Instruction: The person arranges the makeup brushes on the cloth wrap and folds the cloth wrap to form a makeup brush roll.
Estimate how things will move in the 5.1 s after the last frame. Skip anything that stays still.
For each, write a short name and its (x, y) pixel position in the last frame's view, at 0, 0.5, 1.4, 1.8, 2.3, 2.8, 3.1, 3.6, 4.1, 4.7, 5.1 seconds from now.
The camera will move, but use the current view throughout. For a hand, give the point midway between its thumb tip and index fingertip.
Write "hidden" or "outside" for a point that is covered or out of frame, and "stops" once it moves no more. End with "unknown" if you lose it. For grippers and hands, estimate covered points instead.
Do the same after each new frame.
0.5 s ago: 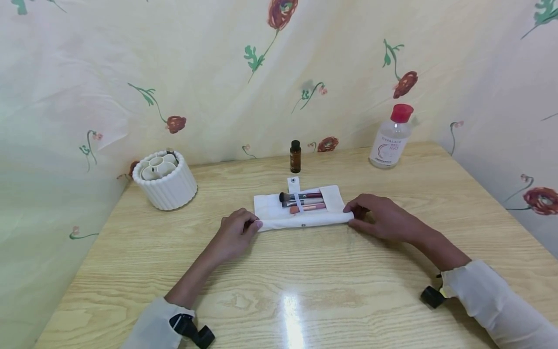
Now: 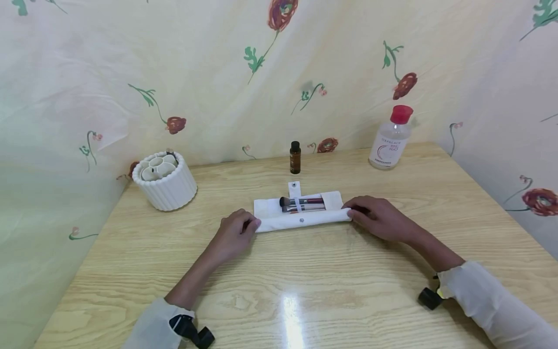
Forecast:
right hand: (356, 212) (355, 206) (352, 215) (352, 214) (351, 207) (346, 205) (321, 192) (306, 190) (309, 202) (307, 213) (306, 213)

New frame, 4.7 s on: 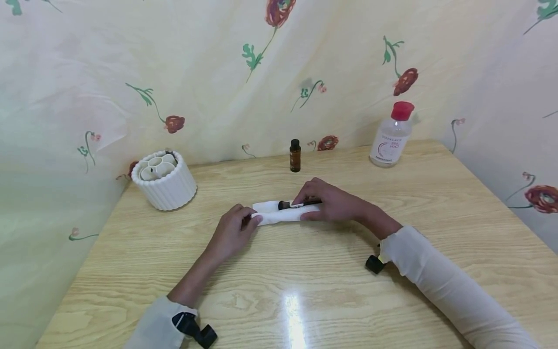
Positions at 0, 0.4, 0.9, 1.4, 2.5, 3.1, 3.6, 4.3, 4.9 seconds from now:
right hand: (307, 212) (306, 212) (305, 212) (306, 211) (308, 215) (307, 215) (307, 210) (344, 211) (346, 213)

